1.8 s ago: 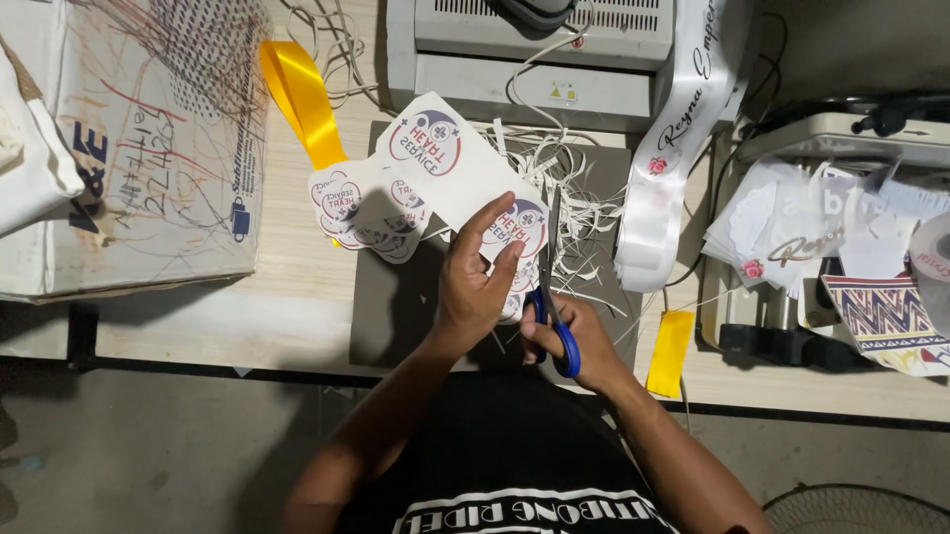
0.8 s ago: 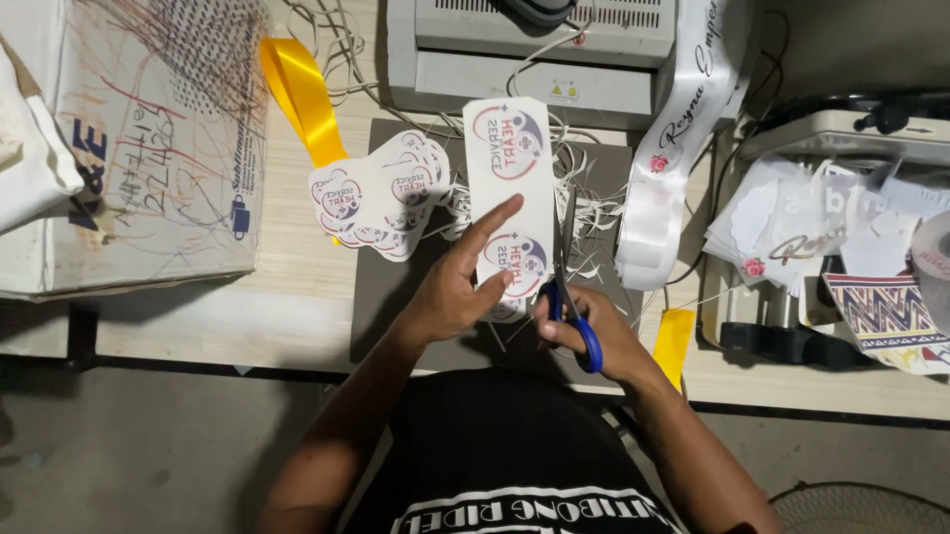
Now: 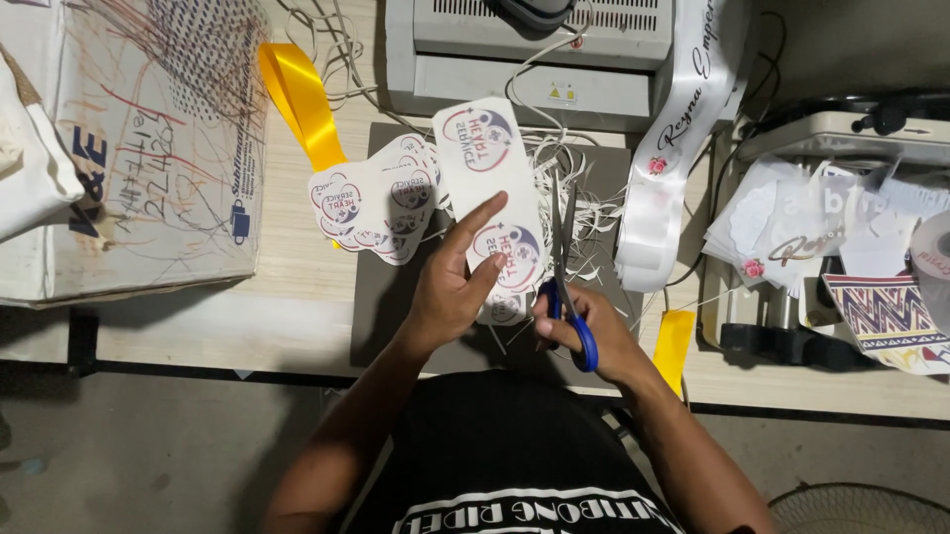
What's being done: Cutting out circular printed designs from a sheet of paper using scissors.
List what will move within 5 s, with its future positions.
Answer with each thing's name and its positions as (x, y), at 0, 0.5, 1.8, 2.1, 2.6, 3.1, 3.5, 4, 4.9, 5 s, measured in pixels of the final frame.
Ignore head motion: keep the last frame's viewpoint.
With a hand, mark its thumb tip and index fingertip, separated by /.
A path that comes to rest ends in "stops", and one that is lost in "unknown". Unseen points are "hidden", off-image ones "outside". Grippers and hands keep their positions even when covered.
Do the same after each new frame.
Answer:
blue-handled scissors: (561, 286) (550, 294) (561, 287) (561, 284) (565, 302) (571, 299) (573, 283) (576, 280) (608, 284) (612, 281)
paper strip with two heart logos: (491, 197) (498, 190) (517, 208) (519, 207) (514, 234) (526, 252) (528, 266) (523, 268) (486, 272) (482, 276)
left hand: (502, 259)/(499, 197) (505, 263)/(509, 199) (516, 280)/(526, 219) (520, 288)/(528, 227) (512, 248)/(526, 189) (516, 263)/(536, 204) (517, 272)/(545, 216) (513, 275)/(543, 221) (476, 278)/(525, 240) (473, 284)/(525, 248)
right hand: (537, 326)/(540, 316) (529, 334)/(535, 329) (531, 317)/(537, 319) (529, 312)/(539, 326) (529, 325)/(531, 325) (537, 320)/(532, 315) (546, 319)/(541, 312) (550, 313)/(551, 316) (599, 328)/(614, 327) (606, 327)/(623, 327)

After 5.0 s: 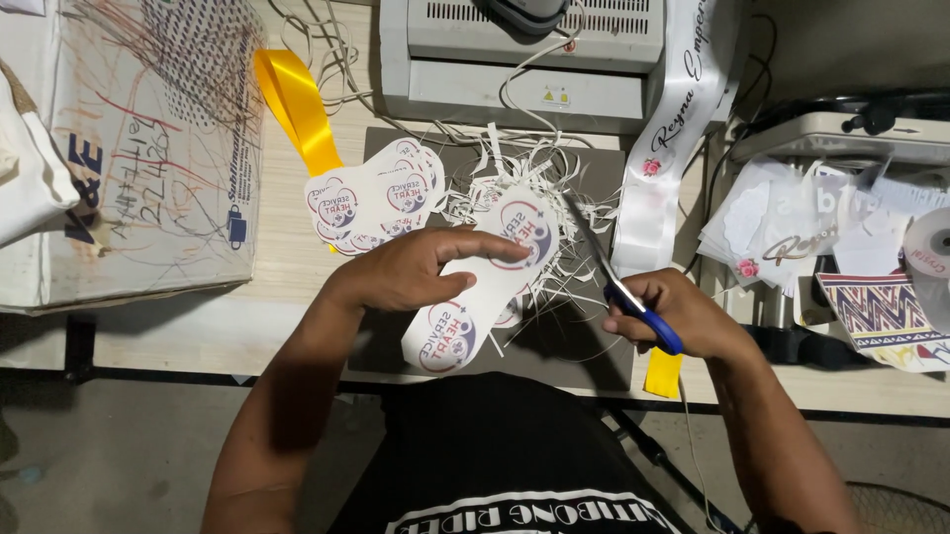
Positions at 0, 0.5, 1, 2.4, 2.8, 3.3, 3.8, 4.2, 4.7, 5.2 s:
blue-handled scissors: (612, 282) (618, 250) (564, 273) (569, 301) (595, 284) (569, 281) (542, 317) (541, 316) (539, 314) (544, 309)
paper strip with two heart logos: (481, 279) (491, 285) (439, 219) (453, 180) (486, 194) (491, 220) (482, 196) (481, 195) (477, 195) (492, 214)
left hand: (472, 287)/(523, 250) (508, 297)/(532, 271) (512, 238)/(510, 213) (503, 246)/(513, 185) (516, 274)/(522, 226) (488, 218)/(500, 219) (481, 197)/(491, 194) (480, 195)/(490, 197) (477, 195)/(488, 188) (493, 208)/(501, 218)
right hand: (606, 328)/(623, 328) (575, 281)/(578, 274) (533, 300)/(532, 293) (566, 349)/(573, 344) (561, 330)/(555, 313) (539, 312)/(542, 305) (523, 361)/(528, 350) (522, 356)/(530, 354) (522, 352)/(533, 356) (524, 350)/(531, 348)

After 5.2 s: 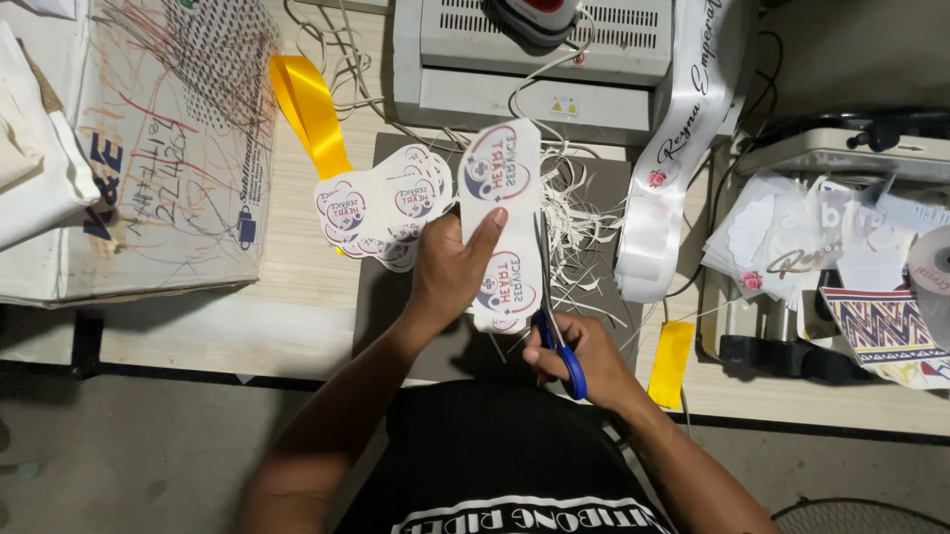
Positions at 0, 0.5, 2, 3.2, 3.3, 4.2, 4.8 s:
blue-handled scissors: (548, 314) (555, 308) (578, 288) (620, 292) (627, 289) (636, 290) (642, 288)
paper strip with two heart logos: (500, 220) (509, 226) (534, 271) (492, 286) (492, 287) (501, 317) (497, 320)
left hand: (502, 213)/(508, 223) (510, 219)/(516, 229) (536, 254)/(523, 281) (502, 268)/(459, 284) (502, 267)/(462, 288) (519, 293)/(501, 316) (519, 297)/(499, 320)
right hand: (527, 354)/(534, 353) (528, 341)/(539, 347) (547, 318)/(551, 319) (615, 342)/(634, 342) (622, 346)/(631, 333) (641, 347)/(658, 329) (647, 339)/(666, 319)

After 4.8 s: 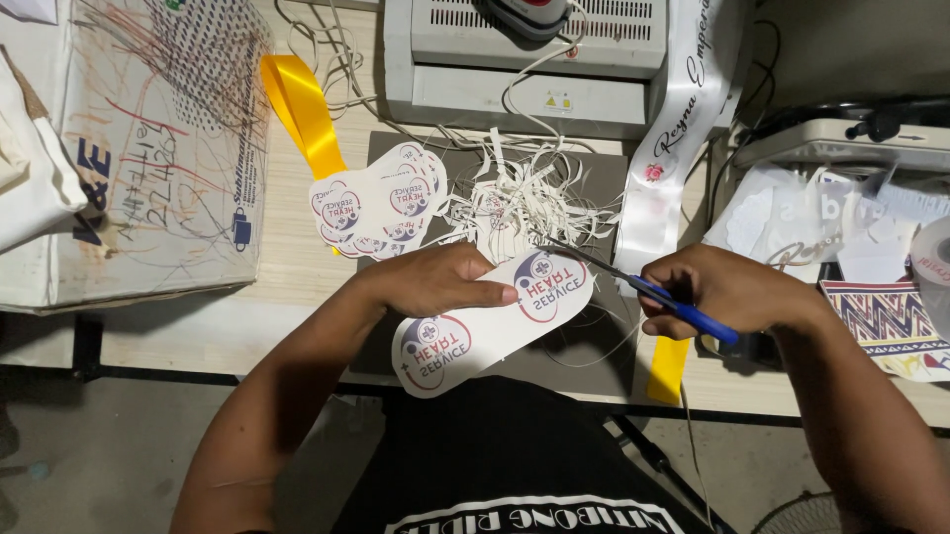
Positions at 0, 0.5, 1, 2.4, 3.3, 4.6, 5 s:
blue-handled scissors: (638, 283) (639, 277) (597, 289) (577, 299) (583, 273) (600, 278) (602, 290)
paper strip with two heart logos: (491, 319) (494, 317) (494, 297) (479, 268) (350, 216) (301, 239) (301, 239)
paper strip with two heart logos: (497, 224) (497, 224) (497, 224) (497, 224) (497, 224) (504, 249) (532, 276)
left hand: (513, 295)/(494, 318) (508, 298)/(482, 319) (505, 270)/(467, 296) (509, 247)/(523, 258) (354, 230)/(358, 224) (502, 281)/(502, 271) (529, 350)/(531, 329)
right hand: (644, 336)/(663, 315) (645, 332)/(674, 320) (597, 357)/(595, 327) (559, 334)/(542, 300) (559, 293)/(572, 286) (567, 290)/(583, 290) (569, 313)/(559, 306)

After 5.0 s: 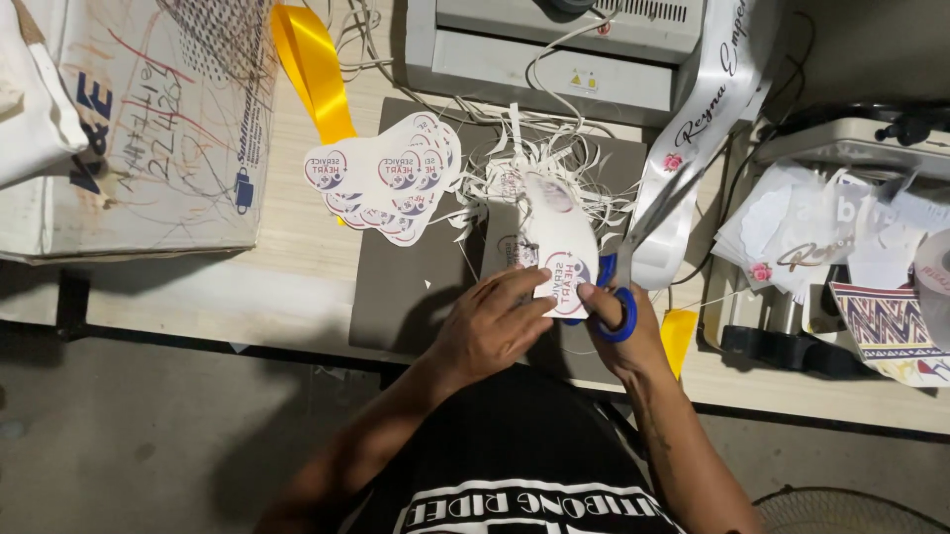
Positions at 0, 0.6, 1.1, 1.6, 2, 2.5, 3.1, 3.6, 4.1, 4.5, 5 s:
blue-handled scissors: (620, 267) (587, 281) (542, 296) (546, 297) (564, 297) (621, 265) (556, 306) (553, 306) (572, 300) (585, 289) (585, 285)
paper strip with two heart logos: (557, 245) (490, 220) (455, 187) (446, 186) (459, 174) (533, 208) (476, 178) (482, 182) (483, 173) (529, 215) (524, 253)
left hand: (545, 323)/(548, 301) (526, 265)/(536, 248) (522, 246)/(517, 229) (520, 248)/(522, 229) (518, 249)/(525, 229) (535, 292)/(545, 257) (509, 233)/(502, 207) (517, 242)/(519, 226) (508, 235)/(504, 202) (532, 270)/(534, 233) (515, 242)/(518, 218)
right hand: (586, 288)/(573, 281) (558, 301)/(556, 285) (516, 340)/(513, 324) (520, 337)/(525, 336) (549, 339)/(560, 344) (573, 301)/(568, 289) (530, 348)/(530, 335) (526, 349)/(528, 340) (547, 344)/(558, 348) (551, 327)/(553, 318) (546, 319)/(554, 303)

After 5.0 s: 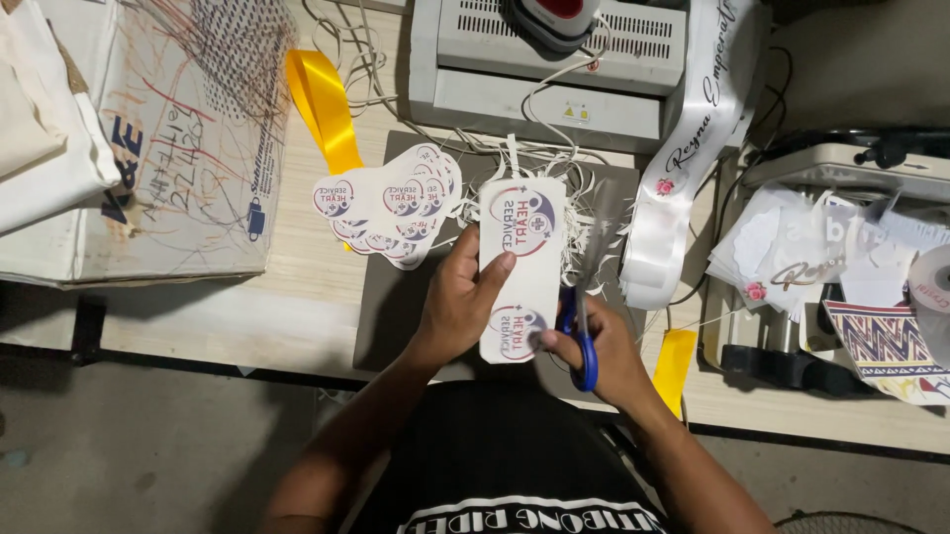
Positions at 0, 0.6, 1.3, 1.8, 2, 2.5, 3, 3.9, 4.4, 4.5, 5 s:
blue-handled scissors: (580, 301) (570, 305) (579, 308) (604, 314) (606, 313) (619, 289) (622, 262) (544, 312) (563, 315) (567, 315) (591, 310)
paper strip with two heart logos: (521, 271) (524, 292) (504, 295) (484, 301) (480, 301) (486, 326) (496, 244) (440, 246) (439, 208) (443, 204) (471, 212)
left hand: (512, 261)/(514, 238) (516, 271)/(516, 237) (507, 271)/(519, 238) (496, 280)/(517, 256) (491, 280)/(511, 255) (508, 300)/(523, 266) (526, 323)/(538, 294) (517, 270)/(522, 256) (504, 265)/(513, 256) (503, 267)/(512, 252) (509, 287)/(515, 251)
right hand: (544, 335)/(551, 320) (537, 345)/(532, 322) (563, 346)/(573, 349) (596, 356)/(611, 358) (598, 356)/(617, 358) (594, 349)/(580, 318) (577, 277)/(574, 276) (517, 356)/(520, 349) (552, 359)/(561, 361) (559, 362)/(567, 363) (570, 370)/(575, 351)

